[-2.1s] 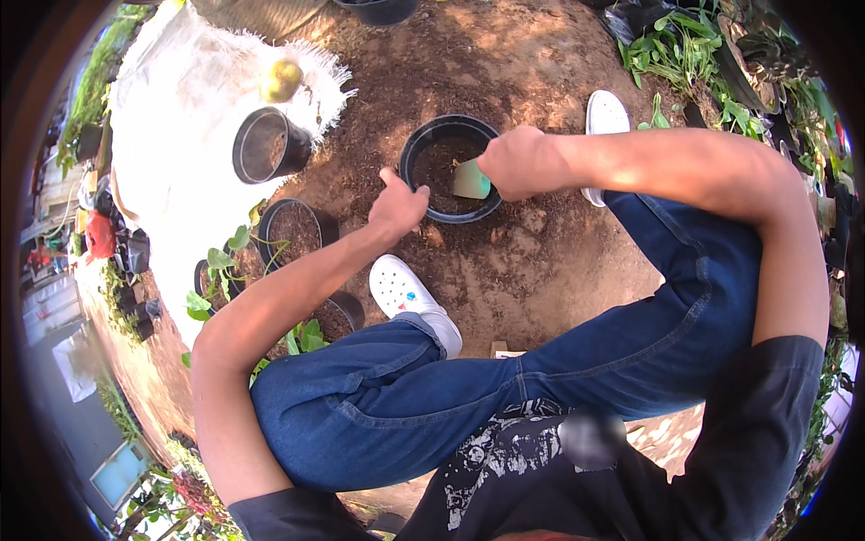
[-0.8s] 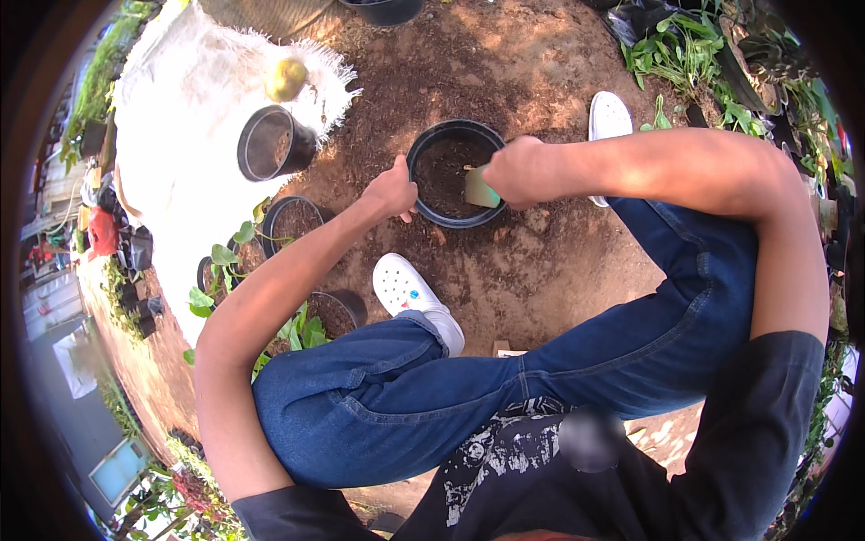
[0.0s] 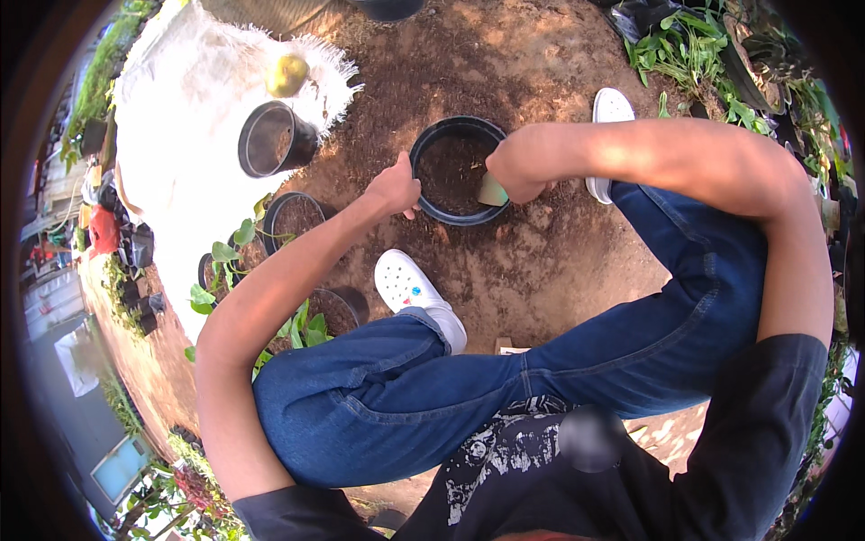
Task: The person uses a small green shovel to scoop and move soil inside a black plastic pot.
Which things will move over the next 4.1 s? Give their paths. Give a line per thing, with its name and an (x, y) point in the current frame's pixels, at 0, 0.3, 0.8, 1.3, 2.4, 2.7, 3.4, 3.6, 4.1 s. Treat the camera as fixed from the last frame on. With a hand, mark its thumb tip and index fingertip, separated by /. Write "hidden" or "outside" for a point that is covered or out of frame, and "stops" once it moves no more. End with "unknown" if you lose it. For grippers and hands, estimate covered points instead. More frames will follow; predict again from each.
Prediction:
small green shovel: (495, 191) (497, 192) (497, 191) (496, 192) (495, 189) (492, 188) (492, 196) (478, 157) (485, 184)
right hand: (530, 185)/(541, 185) (530, 187)/(541, 186) (523, 188)/(541, 184) (534, 198)/(535, 186) (527, 185)/(527, 176) (529, 182)/(537, 178) (511, 194)/(527, 198) (513, 158)/(529, 168) (515, 185)/(529, 192)

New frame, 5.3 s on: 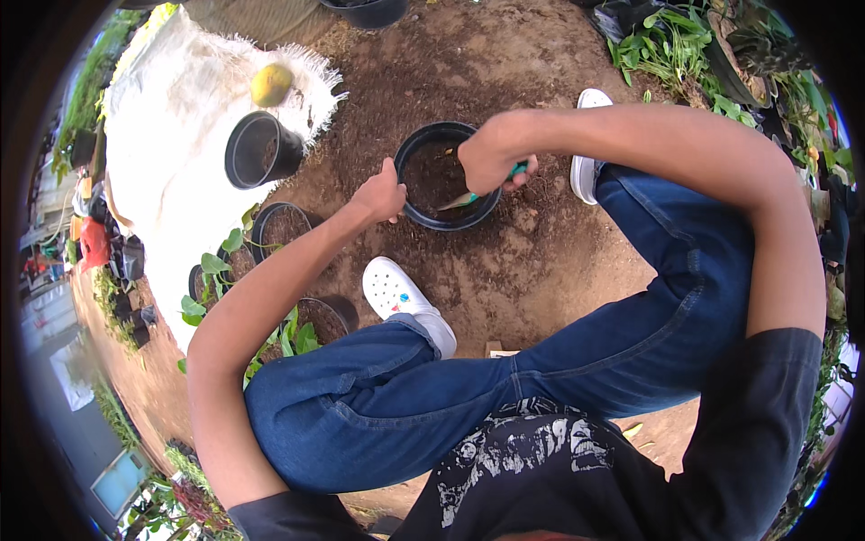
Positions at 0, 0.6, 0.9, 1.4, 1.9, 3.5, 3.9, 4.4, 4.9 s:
small green shovel: (468, 199) (463, 180) (451, 165) (462, 175) (445, 171) (445, 177) (452, 175) (451, 187) (436, 183)
left hand: (401, 187)/(392, 177) (401, 186)/(394, 178) (400, 185)/(392, 178) (413, 184)/(391, 164) (390, 172)/(408, 135) (410, 139)/(419, 125) (411, 140)/(422, 125) (407, 175)/(419, 189) (402, 174)/(406, 189)
right hand: (493, 182)/(511, 189) (497, 186)/(491, 172) (494, 173)/(489, 163) (504, 177)/(505, 167) (477, 169)/(464, 153) (477, 186)/(459, 184) (482, 191)/(463, 187) (451, 193)/(434, 182) (470, 203)/(446, 199)

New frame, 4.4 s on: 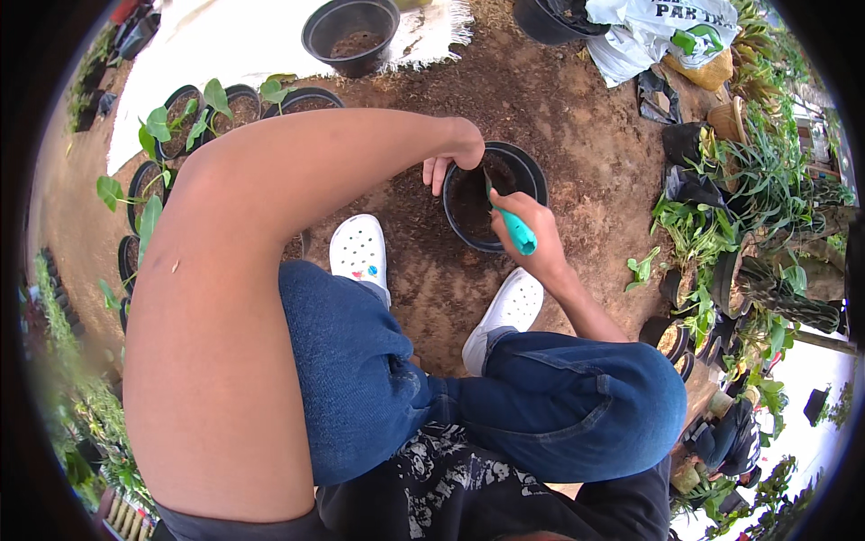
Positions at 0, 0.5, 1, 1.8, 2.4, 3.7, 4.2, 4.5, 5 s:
small green shovel: (504, 215) (495, 203) (500, 215) (505, 223) (503, 218) (558, 201) (527, 173) (536, 188) (597, 213)
left hand: (459, 169)/(455, 188) (453, 164)/(442, 177) (446, 167)/(437, 171) (445, 161)/(437, 171) (442, 154)/(436, 154) stops
right hand: (500, 220)/(494, 200) (509, 240)/(492, 221) (525, 218)/(514, 207) (526, 245)/(507, 235) (514, 253)/(497, 239) (570, 237)/(562, 234) (537, 196)/(529, 188) (543, 207)/(533, 199) (610, 234)/(596, 222)

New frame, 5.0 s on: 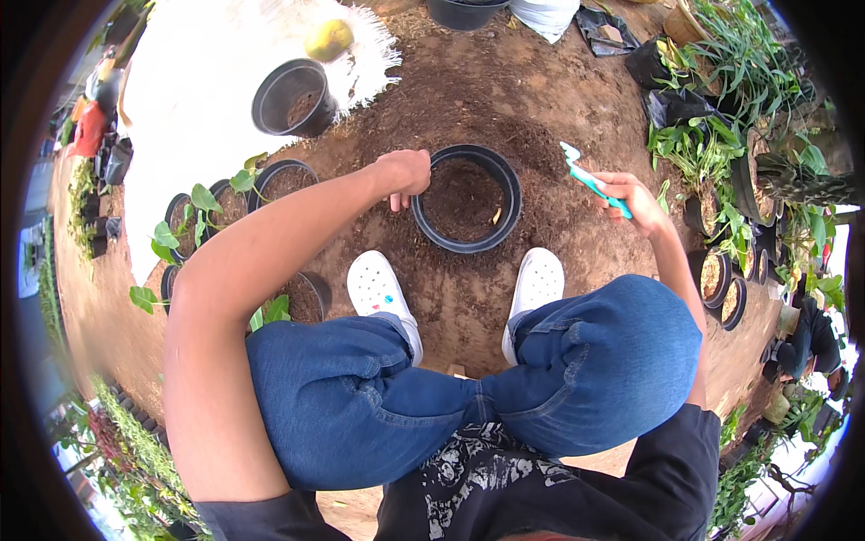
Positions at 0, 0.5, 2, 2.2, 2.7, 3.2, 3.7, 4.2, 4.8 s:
small green shovel: (580, 172) (513, 217) (487, 186) (490, 184) (488, 182) (489, 183) (504, 172) (481, 168) (482, 186)
left hand: (412, 177)/(413, 170) (421, 175)/(412, 173) (494, 248)/(485, 235) (490, 242)/(485, 237) (500, 244)/(490, 237) (485, 326)/(479, 311) (431, 209)/(406, 178) (423, 167)/(419, 143) (425, 191)/(415, 178)
right hand: (599, 187)/(583, 181) (546, 219)/(546, 230) (525, 187)/(508, 183) (529, 182)/(511, 178) (508, 182)/(516, 177) (526, 181)/(507, 173) (544, 173)/(528, 168) (533, 181)/(511, 172) (527, 212)/(529, 203)

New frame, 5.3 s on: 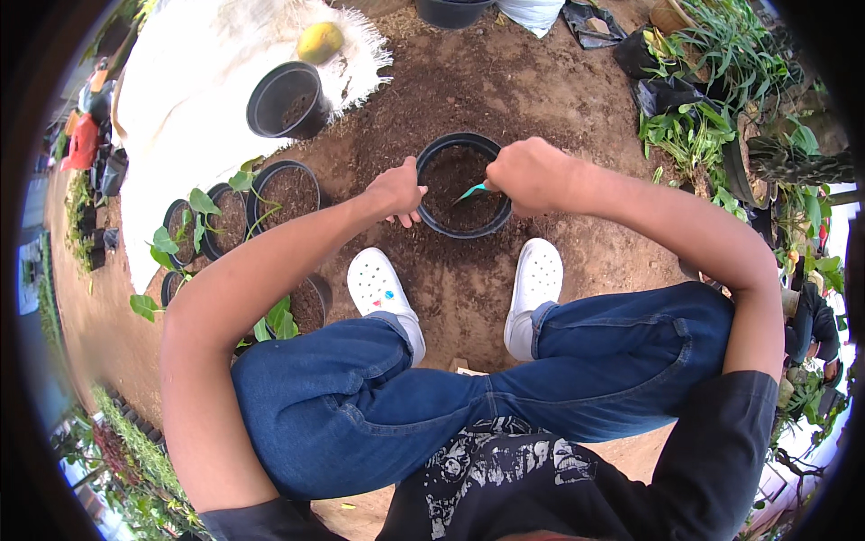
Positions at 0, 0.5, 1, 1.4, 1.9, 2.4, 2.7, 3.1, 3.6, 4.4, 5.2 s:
small green shovel: (474, 191) (481, 168) (479, 192) (473, 173) (476, 186) (465, 167) (477, 193) (487, 177) (475, 200) (480, 189) (483, 188)
right hand: (523, 197)/(513, 190) (517, 176)/(497, 167) (522, 206)/(519, 197) (519, 189)/(518, 188) (522, 198)/(521, 189) (516, 195)/(515, 187) (524, 211)/(520, 200) (522, 189)/(526, 178) (520, 207)/(514, 203) (507, 195)/(516, 192) (516, 200)/(518, 191)

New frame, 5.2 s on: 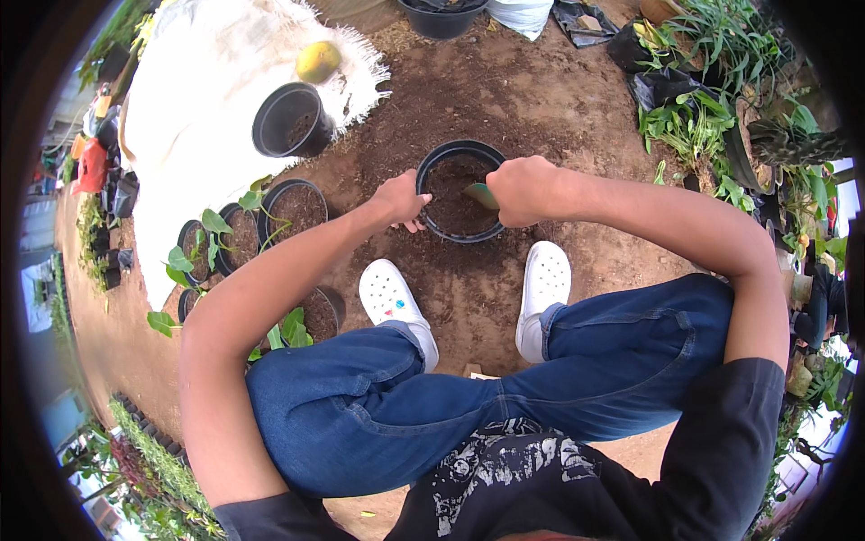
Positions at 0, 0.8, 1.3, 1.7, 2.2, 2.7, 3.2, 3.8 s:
small green shovel: (482, 195) (478, 205) (470, 206) (486, 184) (498, 179) (480, 194) (487, 180) (494, 173)
right hand: (515, 204)/(517, 195) (512, 210)/(512, 202) (507, 211)/(509, 203) (513, 194)/(517, 185) (526, 181)/(535, 184) (508, 193)/(502, 183) (522, 186)/(510, 177) (533, 176)/(514, 168)

